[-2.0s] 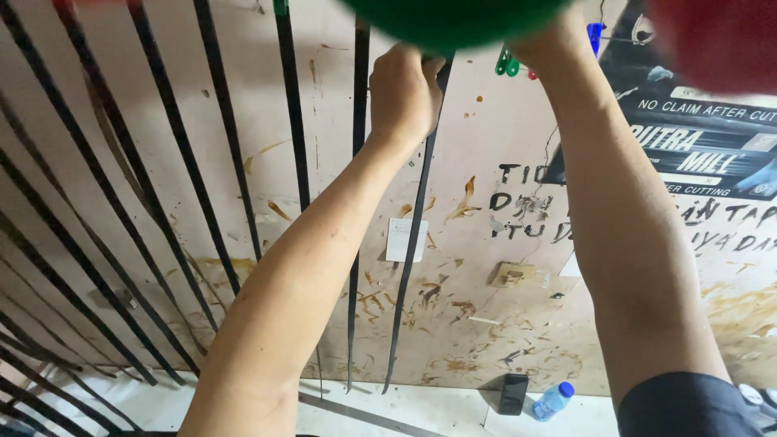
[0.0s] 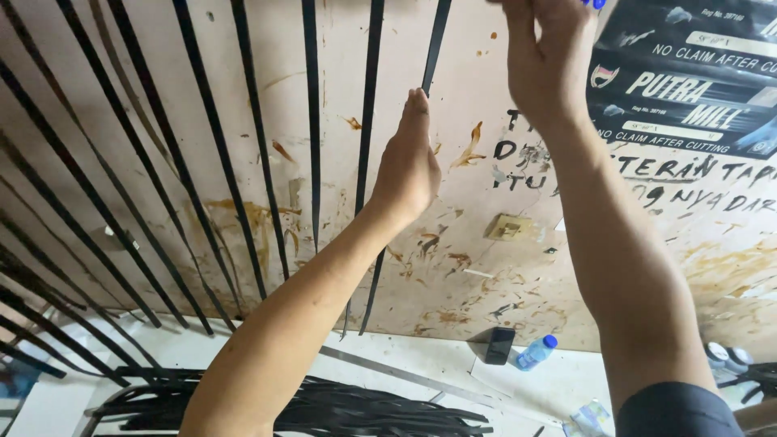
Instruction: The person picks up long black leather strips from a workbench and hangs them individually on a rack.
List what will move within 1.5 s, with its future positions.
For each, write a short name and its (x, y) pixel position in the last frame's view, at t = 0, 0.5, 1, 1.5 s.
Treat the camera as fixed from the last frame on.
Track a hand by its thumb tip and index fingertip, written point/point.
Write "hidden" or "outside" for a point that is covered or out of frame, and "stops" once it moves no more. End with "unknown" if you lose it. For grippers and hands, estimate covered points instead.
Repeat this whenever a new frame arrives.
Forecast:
long black leather strip: (409, 158) (402, 203) stops
left hand: (421, 141)/(420, 94) (379, 297)/(381, 240) outside/(356, 410) outside
right hand: (516, 7)/(492, 3) (456, 263)/(445, 260) (442, 426)/(438, 420) outside

